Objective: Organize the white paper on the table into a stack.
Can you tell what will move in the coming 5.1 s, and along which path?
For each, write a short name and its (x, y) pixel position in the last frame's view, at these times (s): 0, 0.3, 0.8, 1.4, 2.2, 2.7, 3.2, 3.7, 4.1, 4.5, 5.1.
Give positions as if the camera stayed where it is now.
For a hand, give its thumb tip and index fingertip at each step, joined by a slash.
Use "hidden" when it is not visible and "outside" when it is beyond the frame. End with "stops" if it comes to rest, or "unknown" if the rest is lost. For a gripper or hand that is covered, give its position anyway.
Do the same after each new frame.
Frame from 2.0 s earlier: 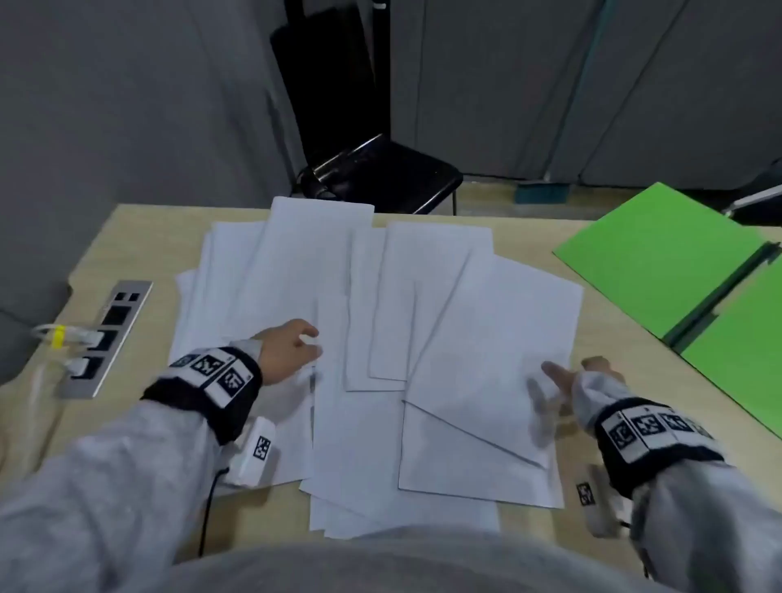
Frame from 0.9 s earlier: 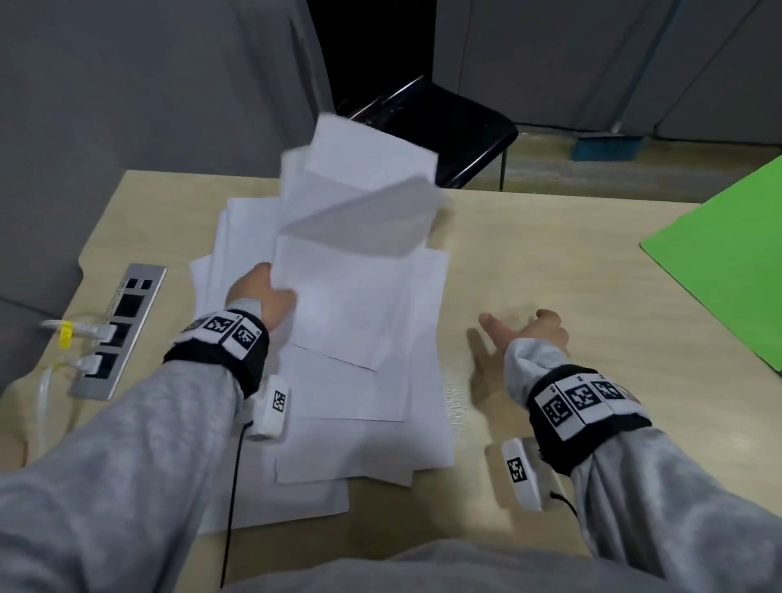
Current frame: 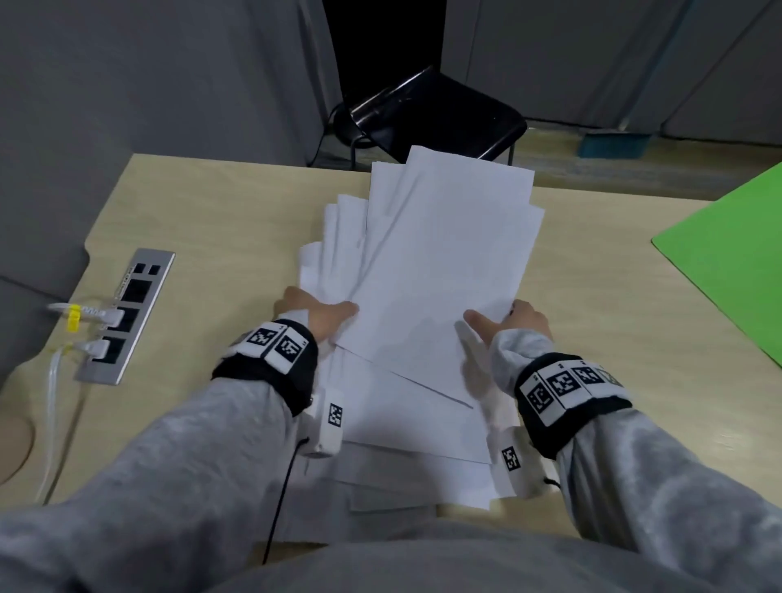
stack of white paper: (413, 330) (429, 327) (467, 164) (584, 67) (483, 318) (478, 339) (499, 320) (505, 311) (452, 339) (466, 284) (483, 275)
left hand: (350, 305)/(299, 303) (392, 350)/(382, 328) (382, 281)/(362, 232) (372, 207)/(348, 163) (401, 309)/(362, 226) (400, 313)/(370, 278) (388, 275)/(380, 277) (381, 286)/(368, 270) (370, 278)/(389, 282) (291, 264)/(176, 181) (312, 287)/(299, 247)
right hand: (464, 313)/(505, 313) (469, 334)/(492, 332) (512, 269)/(524, 265) (624, 233)/(638, 215) (555, 288)/(608, 219) (563, 304)/(594, 290) (624, 286)/(632, 279) (666, 273)/(697, 222) (566, 291)/(684, 150) (642, 270)/(649, 258) (620, 312)/(647, 282)

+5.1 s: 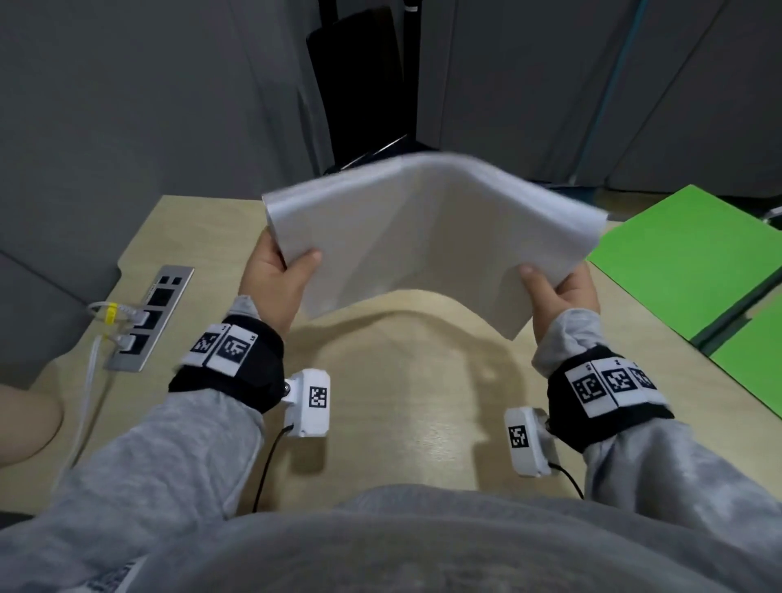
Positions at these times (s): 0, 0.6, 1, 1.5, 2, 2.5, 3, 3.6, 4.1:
stack of white paper: (428, 235) (418, 280) (417, 286) (409, 277) (436, 214) (431, 231) (406, 259) (414, 256) (418, 290)
left hand: (316, 255)/(307, 227) (319, 294)/(312, 281) (314, 289)/(309, 279) (363, 224)/(392, 210) (342, 202)/(334, 184) (336, 219)/(337, 202) (341, 225)/(356, 212) (301, 243)/(252, 206) (309, 283)/(305, 260)
right hand: (526, 267)/(538, 244) (502, 301)/(506, 287) (500, 308)/(520, 292) (441, 252)/(428, 226) (516, 206)/(512, 194) (503, 234)/(505, 214) (494, 229)/(564, 159) (527, 243)/(523, 234) (519, 290)/(526, 275)

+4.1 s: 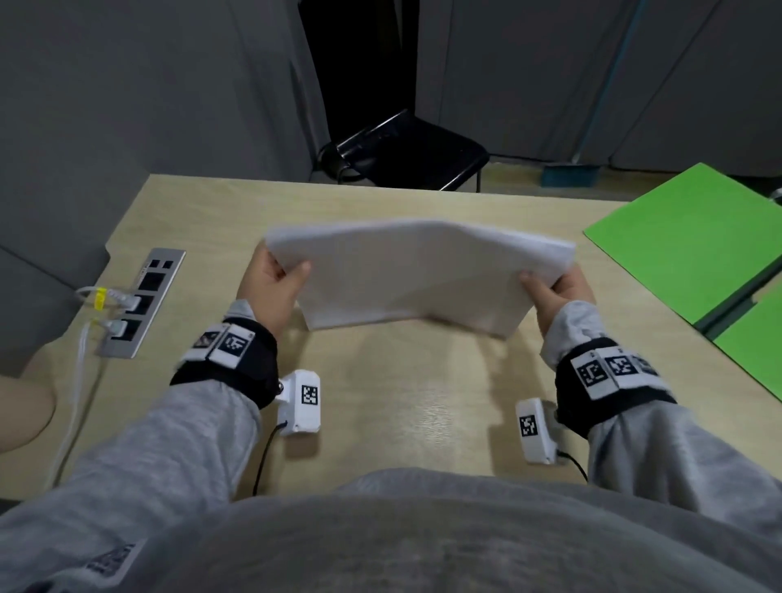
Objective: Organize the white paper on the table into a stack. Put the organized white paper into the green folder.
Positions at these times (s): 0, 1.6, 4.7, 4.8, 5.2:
stack of white paper: (418, 274) (445, 254) (469, 322) stops
green folder: (706, 267) (723, 271) (398, 306) stops
left hand: (304, 267)/(299, 243) (362, 256)/(371, 240) (401, 331)/(394, 303) (399, 323)/(388, 305) (402, 313)/(393, 323)
right hand: (523, 274)/(530, 258) (601, 315)/(610, 309) unknown

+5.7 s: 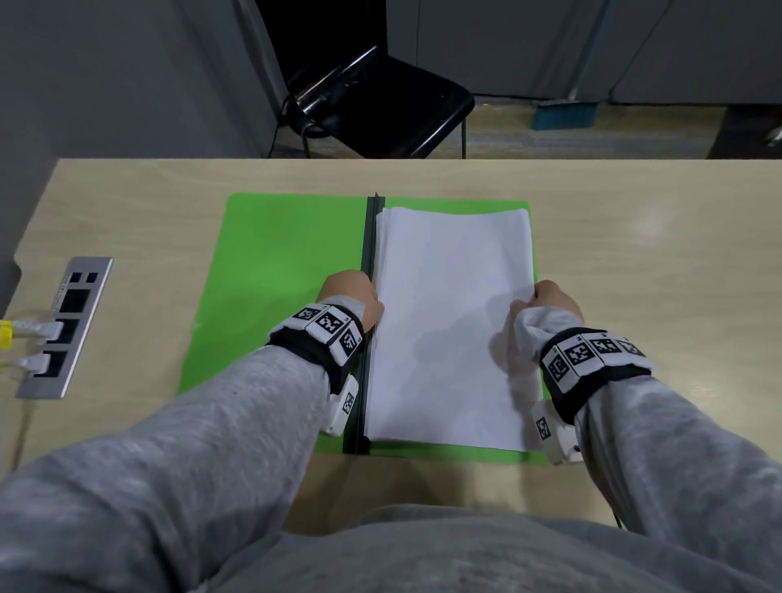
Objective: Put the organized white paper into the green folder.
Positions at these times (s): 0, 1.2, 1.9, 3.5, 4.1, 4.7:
stack of white paper: (452, 325) (403, 246) (397, 225) (457, 325) (451, 315) (446, 314)
left hand: (373, 306)/(370, 315) (266, 224)/(262, 194) (292, 263)/(277, 245) (401, 327)/(390, 304) (400, 312)/(379, 285) (399, 312)/(378, 290)
right hand: (525, 308)/(534, 304) (502, 241)/(562, 214) (500, 254)/(509, 232) unknown

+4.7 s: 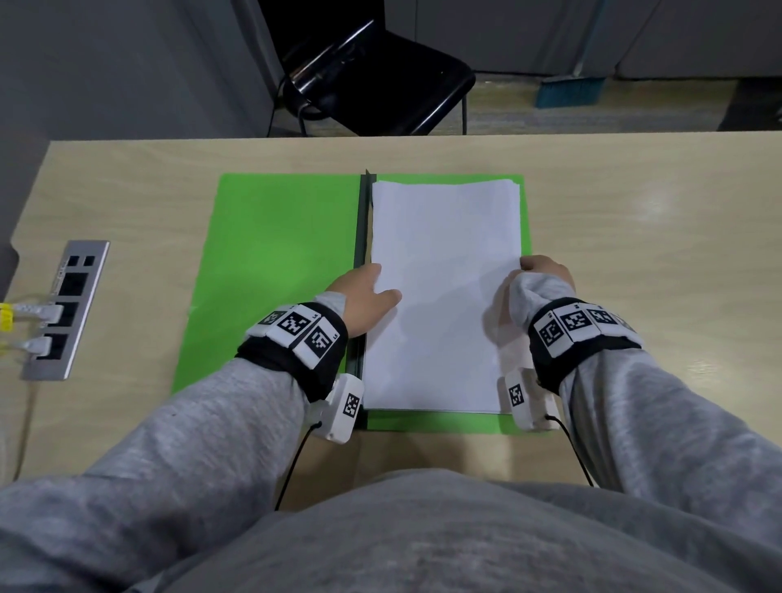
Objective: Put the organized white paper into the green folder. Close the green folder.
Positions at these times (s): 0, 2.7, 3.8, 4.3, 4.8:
green folder: (362, 293) (362, 304) (477, 400) (472, 321) (325, 291)
left hand: (397, 291)/(375, 270) (237, 311)/(208, 333) (484, 335)/(464, 295) (405, 357)/(374, 320) (294, 332)/(271, 312)
right hand: (518, 284)/(523, 266) (530, 336)/(526, 351) (567, 353)/(557, 358) unknown

